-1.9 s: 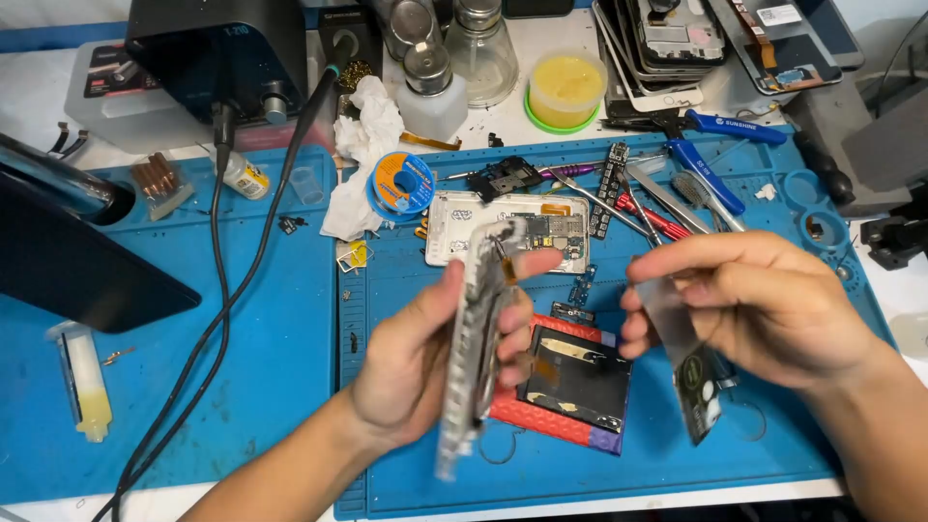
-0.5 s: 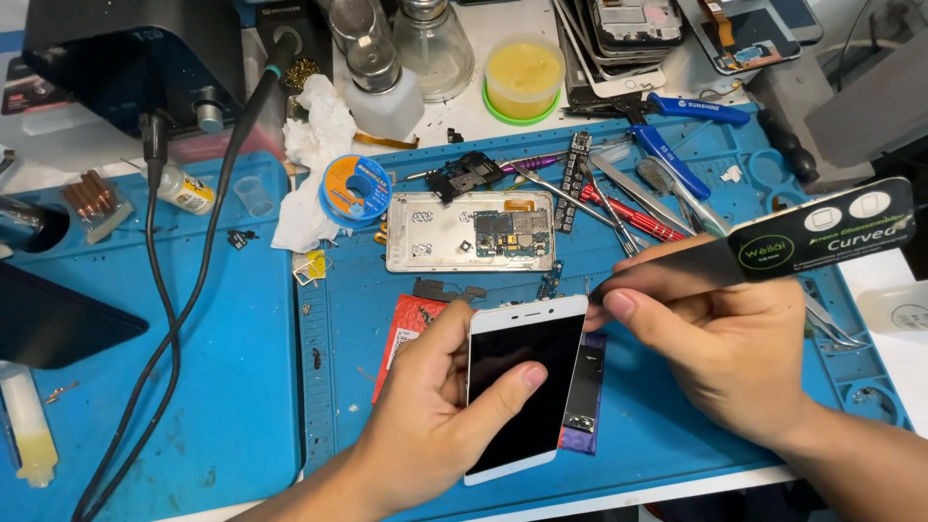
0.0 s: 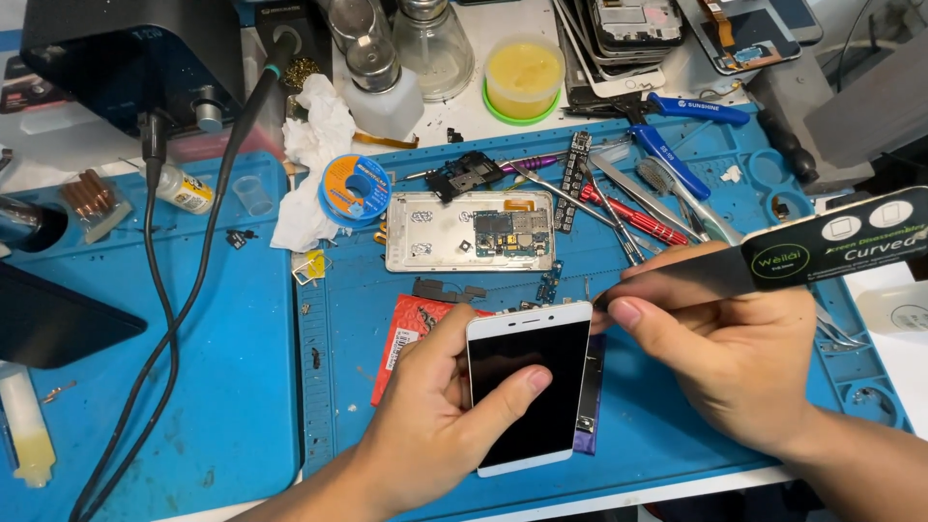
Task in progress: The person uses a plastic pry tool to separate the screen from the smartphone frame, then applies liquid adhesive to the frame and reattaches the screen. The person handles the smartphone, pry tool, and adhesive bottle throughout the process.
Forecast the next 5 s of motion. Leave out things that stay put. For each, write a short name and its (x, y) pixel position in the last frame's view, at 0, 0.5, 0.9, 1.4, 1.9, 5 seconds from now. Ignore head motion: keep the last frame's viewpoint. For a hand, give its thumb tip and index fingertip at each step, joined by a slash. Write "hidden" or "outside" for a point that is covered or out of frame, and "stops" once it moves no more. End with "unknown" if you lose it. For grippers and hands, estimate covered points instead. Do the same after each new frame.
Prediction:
white smartphone with black screen: (528, 389) (536, 393) (543, 407) (547, 412) (531, 400) (488, 359)
thin pry tool with black label: (768, 262) (768, 271) (762, 296) (759, 363) (778, 302) (455, 244)
left hand: (539, 374)/(540, 327) (547, 385)/(524, 358) (560, 410)/(513, 390) (565, 420)/(539, 375) (542, 391)/(517, 368) (495, 312)/(513, 267)
right hand: (621, 307)/(623, 303) (616, 311)/(622, 300) (611, 314)/(622, 305) (597, 335)/(620, 314) (626, 310)/(629, 291) unknown

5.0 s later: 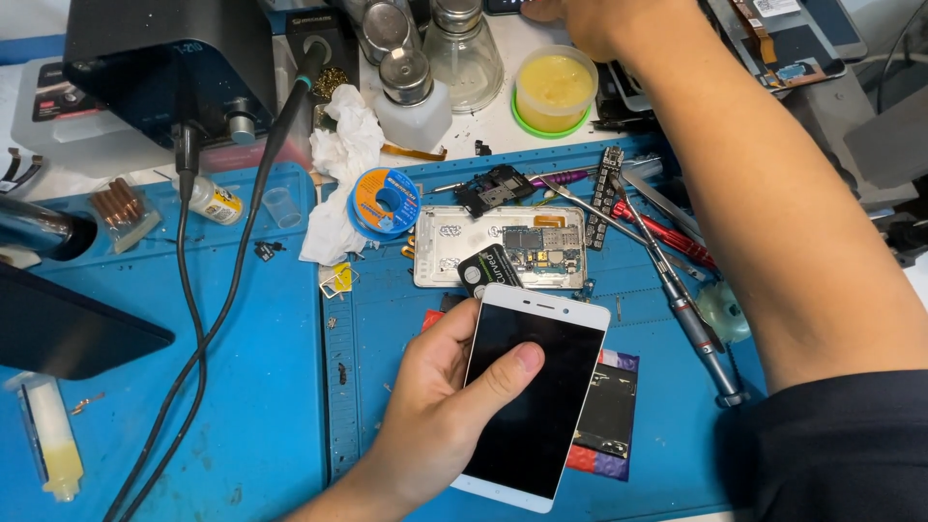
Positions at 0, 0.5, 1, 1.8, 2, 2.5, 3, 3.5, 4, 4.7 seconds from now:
white smartphone with black screen: (528, 397) (529, 394) (524, 414) (560, 434) (559, 423) (549, 414) (537, 409) (539, 425) (553, 434) (570, 442)
thin pry tool with black label: (493, 276) (494, 272) (485, 286) (527, 305) (518, 302) (499, 292) (616, 256) (791, 329) (795, 344) (806, 422)
left hand: (537, 349)/(551, 299) (538, 347)/(549, 297) (532, 367)/(540, 301) (566, 405)/(569, 356) (562, 400)/(559, 358) (553, 387)/(548, 352) (539, 379)/(536, 343) (550, 392)/(536, 369) (564, 413)/(558, 382) (583, 442)/(552, 431)

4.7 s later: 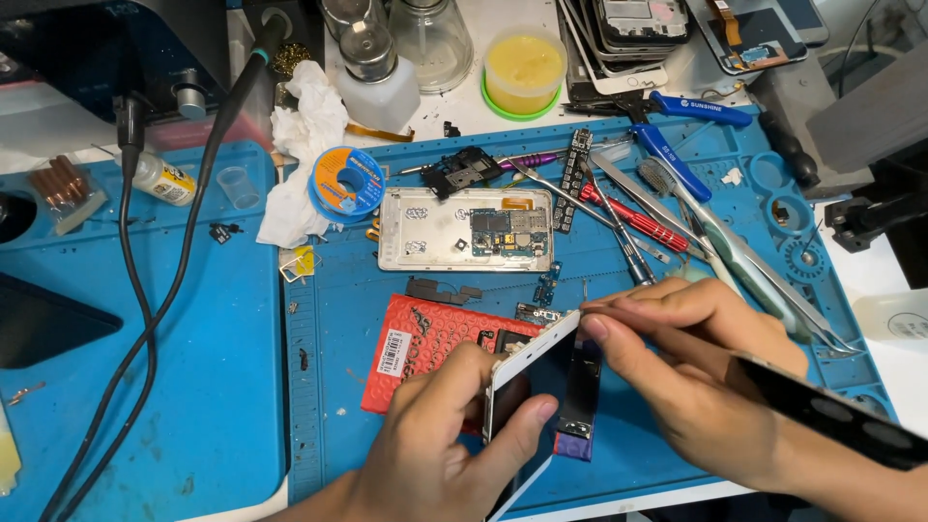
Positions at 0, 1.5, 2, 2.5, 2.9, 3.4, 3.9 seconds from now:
white smartphone with black screen: (531, 409) (483, 389) (480, 388) (473, 403) (471, 409) (477, 417) (480, 419)
thin pry tool with black label: (754, 380) (691, 258) (697, 280) (689, 287) (665, 258) (676, 271) (685, 284)
left hand: (543, 408)/(514, 400) (504, 338)/(519, 315) (497, 331)/(512, 306) (507, 344)/(511, 345) (509, 350)/(507, 351) (520, 355)/(519, 346) (519, 357)/(511, 354)
right hand: (599, 324)/(625, 319) (591, 329)/(572, 321) (586, 319)/(569, 315) (584, 340)/(564, 329) (581, 340)/(565, 340) stops

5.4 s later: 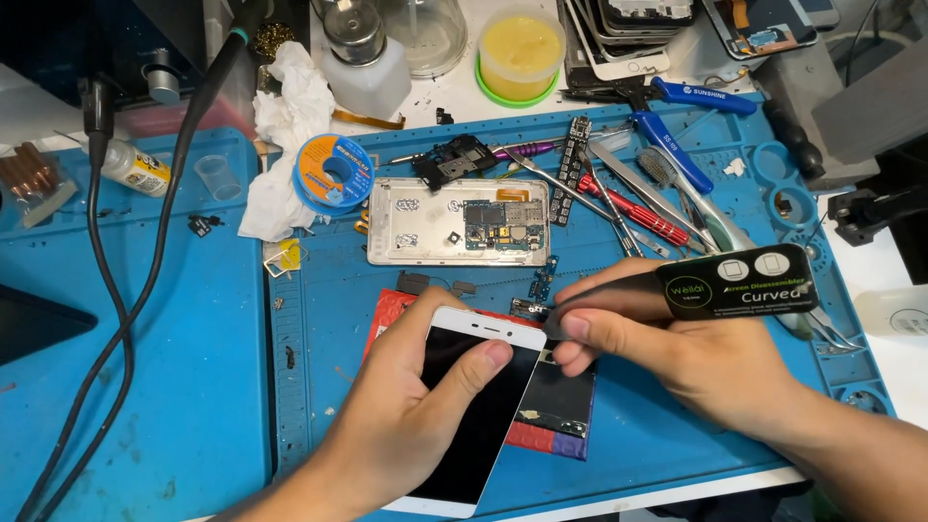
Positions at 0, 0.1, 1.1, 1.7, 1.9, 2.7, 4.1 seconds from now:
white smartphone with black screen: (464, 410) (468, 414) (466, 426) (472, 429) (478, 433) (471, 427) (444, 409)
thin pry tool with black label: (679, 291) (685, 297) (690, 288) (712, 349) (709, 351) (709, 309) (605, 242)
left hand: (502, 341)/(488, 343) (504, 344)/(488, 348) (521, 364)/(511, 356) (508, 355)/(521, 330) (506, 355)/(511, 340) (518, 364)/(509, 358) (474, 329)/(479, 279)
right hand: (575, 323)/(559, 302) (573, 323)/(556, 306) (586, 350)/(575, 374) (576, 334)/(571, 386) (573, 336)/(569, 382) (576, 352)/(573, 401) (613, 307)/(689, 314)

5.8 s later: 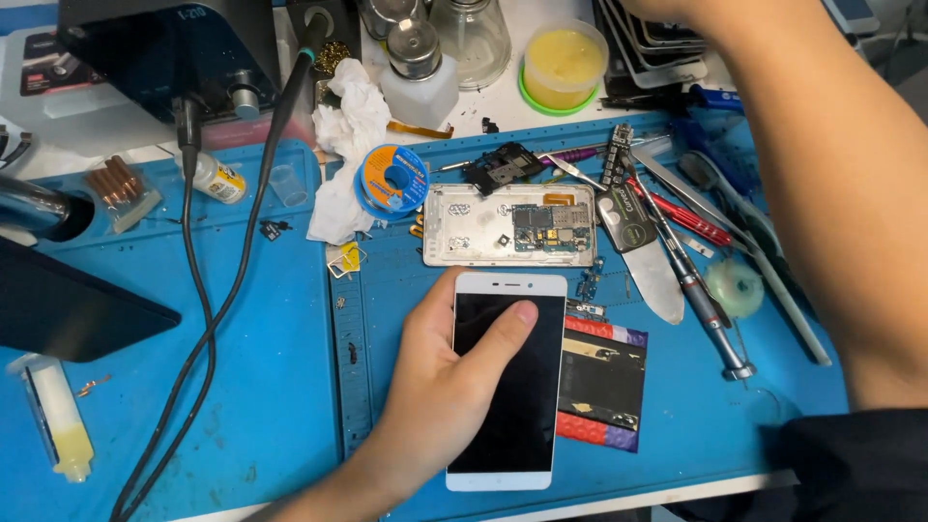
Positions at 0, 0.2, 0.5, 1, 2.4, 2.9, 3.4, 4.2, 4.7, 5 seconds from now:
white smartphone with black screen: (506, 381) (504, 396) (506, 403) (512, 383) (515, 388) stops
thin pry tool with black label: (639, 249) (639, 249) (639, 249) (638, 253) (670, 251) (689, 262) (696, 285) (705, 289) (713, 294) (700, 286)
left hand: (530, 303)/(523, 250) (527, 318)/(521, 260) (527, 328)/(526, 270) (534, 327)/(519, 263) (536, 331)/(521, 265) (536, 334)/(524, 274) (535, 333)/(519, 279) (536, 336)/(526, 288) stops

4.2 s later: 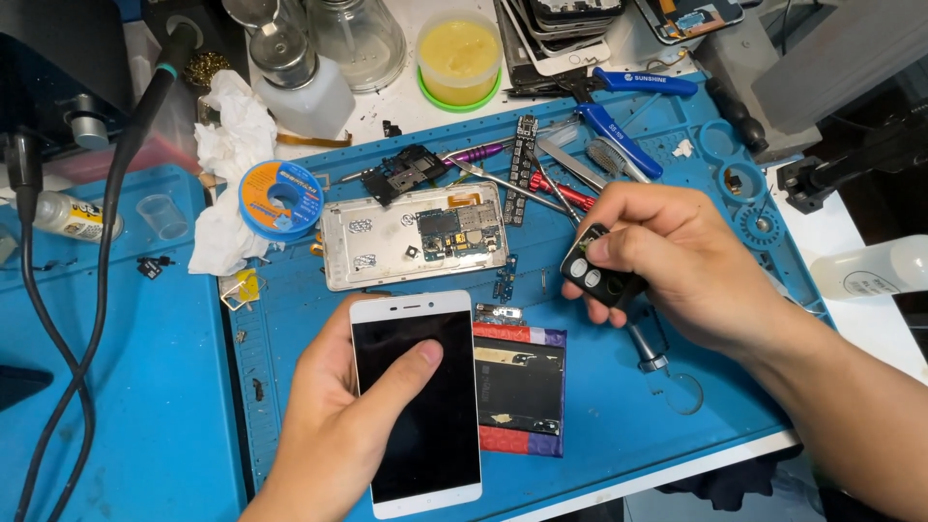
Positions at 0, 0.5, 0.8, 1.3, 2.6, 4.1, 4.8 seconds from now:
white smartphone with black screen: (418, 402) (418, 407) (417, 404) (415, 403) (426, 398) (451, 399) (450, 411)
thin pry tool with black label: (606, 276) (614, 280) (601, 273) (601, 281) (621, 304) (598, 303) hidden
left hand: (433, 344)/(428, 293) (435, 347)/(429, 291) (433, 344)/(428, 287) (431, 342)/(426, 288) (437, 353)/(428, 300) (456, 362)/(460, 301) (469, 377)/(473, 303)
right hand: (589, 247)/(589, 258) (590, 254)/(604, 272) (581, 239)/(578, 259) (586, 249)/(562, 263) (567, 251)/(567, 242) (532, 321)/(513, 311) (525, 332)/(523, 324)

